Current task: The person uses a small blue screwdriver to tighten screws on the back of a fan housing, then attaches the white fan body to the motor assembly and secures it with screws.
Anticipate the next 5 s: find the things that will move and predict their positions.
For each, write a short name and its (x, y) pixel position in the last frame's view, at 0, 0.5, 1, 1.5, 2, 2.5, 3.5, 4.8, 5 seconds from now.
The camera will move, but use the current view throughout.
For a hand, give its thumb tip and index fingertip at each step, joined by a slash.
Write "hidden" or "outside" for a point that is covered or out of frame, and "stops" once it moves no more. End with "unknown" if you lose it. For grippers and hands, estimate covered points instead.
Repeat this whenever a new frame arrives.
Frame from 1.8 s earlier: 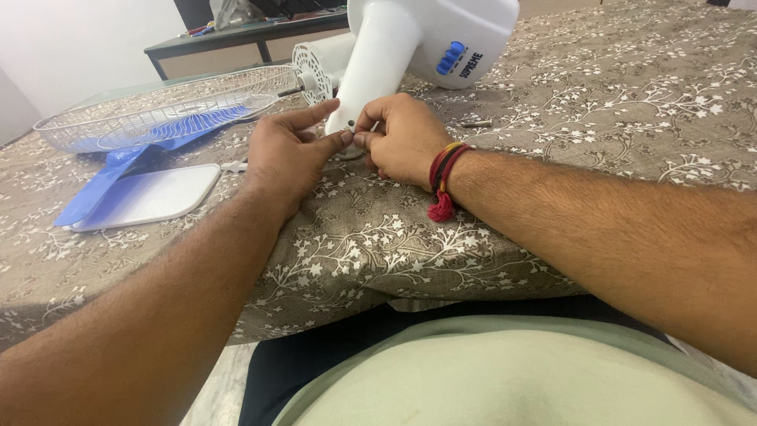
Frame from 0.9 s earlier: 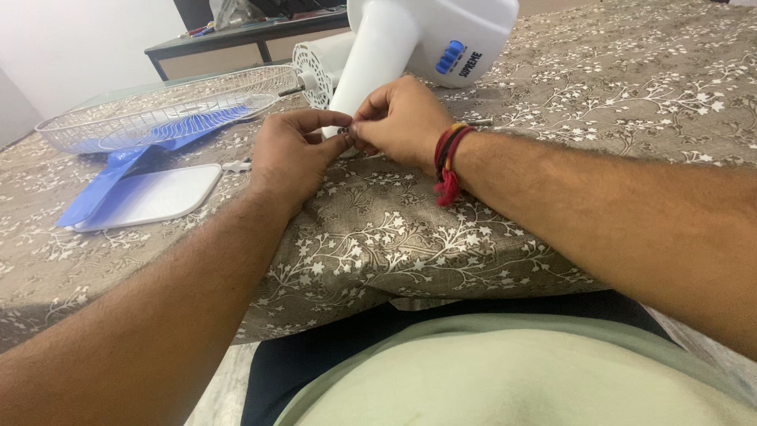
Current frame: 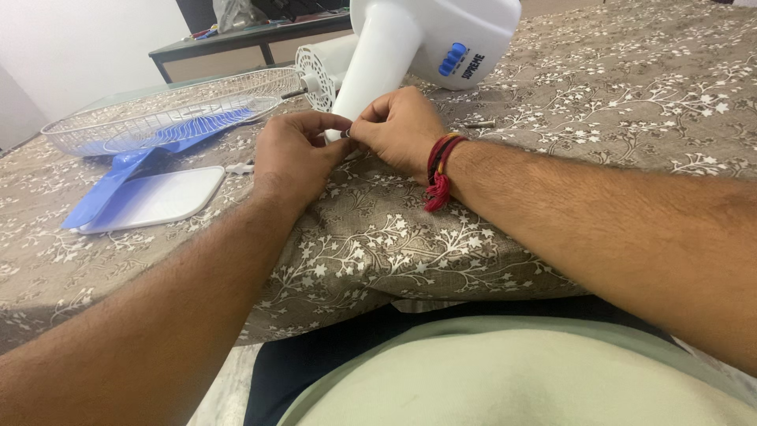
white fan stand with blue buttons: (402, 43) (402, 43) (403, 45) (400, 46) (404, 46) (398, 44) (399, 40) (417, 40) (425, 42)
small blue screwdriver: hidden hidden hidden hidden hidden (440, 139) hidden (363, 144) (368, 150)
left hand: (354, 146)/(344, 132) (349, 146)/(340, 135) (350, 145)/(341, 134) (348, 152)/(324, 115) (346, 155)/(328, 120) (348, 158)/(330, 123) (350, 150)/(330, 127) (347, 148)/(328, 111) (347, 151)/(333, 124)
right hand: (353, 131)/(355, 136) (352, 134)/(356, 132) (353, 135)/(355, 133) (361, 140)/(353, 130) (355, 147)/(348, 140) (434, 118)/(436, 109) (435, 128)/(434, 129) (370, 139)/(366, 149) (370, 151)/(366, 157)

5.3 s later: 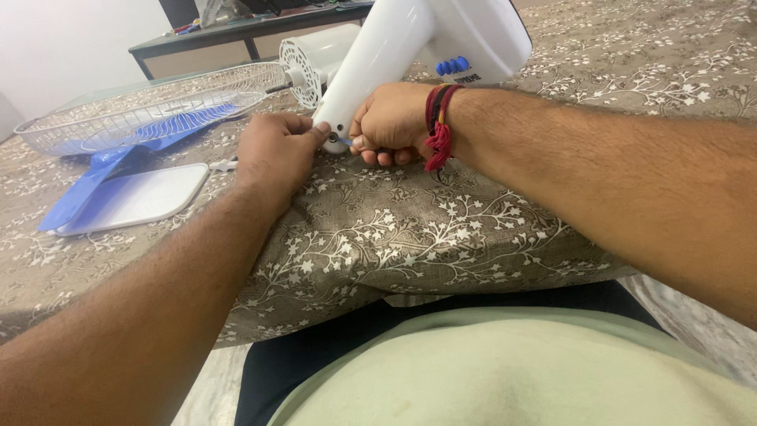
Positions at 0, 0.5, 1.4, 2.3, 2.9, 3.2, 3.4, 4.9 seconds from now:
small blue screwdriver: (351, 143) (346, 146) (339, 142) (347, 135) (344, 134) (341, 133) (342, 141) (424, 137)
left hand: (325, 129)/(320, 136) (323, 125)/(319, 140) (321, 124)/(320, 140) (319, 122)/(315, 148) (320, 120)/(318, 144) (320, 122)/(318, 142) (320, 123)/(319, 143) (330, 152)/(315, 131)
right hand: (353, 146)/(353, 153) (354, 152)/(350, 154) (342, 145)/(345, 154) (366, 132)/(357, 132) (361, 134)/(361, 142) (361, 131)/(361, 142) (358, 138)/(359, 146) (440, 106)/(439, 102)

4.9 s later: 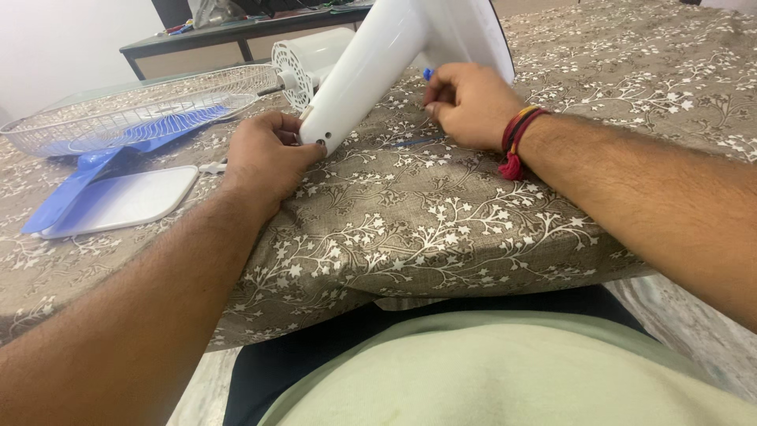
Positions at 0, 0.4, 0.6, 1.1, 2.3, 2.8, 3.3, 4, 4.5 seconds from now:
white fan stand with blue buttons: (400, 38) (398, 31) (399, 20) (440, 40) (441, 29) (440, 47) (438, 59) (453, 60) (455, 59)
metal bolt: (426, 108) (451, 74) (456, 73) (428, 96) (461, 62) (461, 69) (399, 84) (348, 121) hidden
left hand: (322, 155)/(307, 133) (328, 154)/(314, 131) (330, 131)/(312, 101) (339, 149)/(321, 113) (375, 143)/(358, 116) (367, 150)/(353, 112) (377, 141)/(362, 115) (380, 151)/(364, 127) (380, 150)/(368, 116)
right hand: (432, 111)/(431, 107) (460, 76)/(454, 65) (464, 76)/(457, 68) (435, 92)/(433, 95) (471, 58)/(471, 25) (461, 67)/(455, 62) (400, 71)/(389, 63) (354, 114)/(353, 109) (402, 131)/(357, 130)

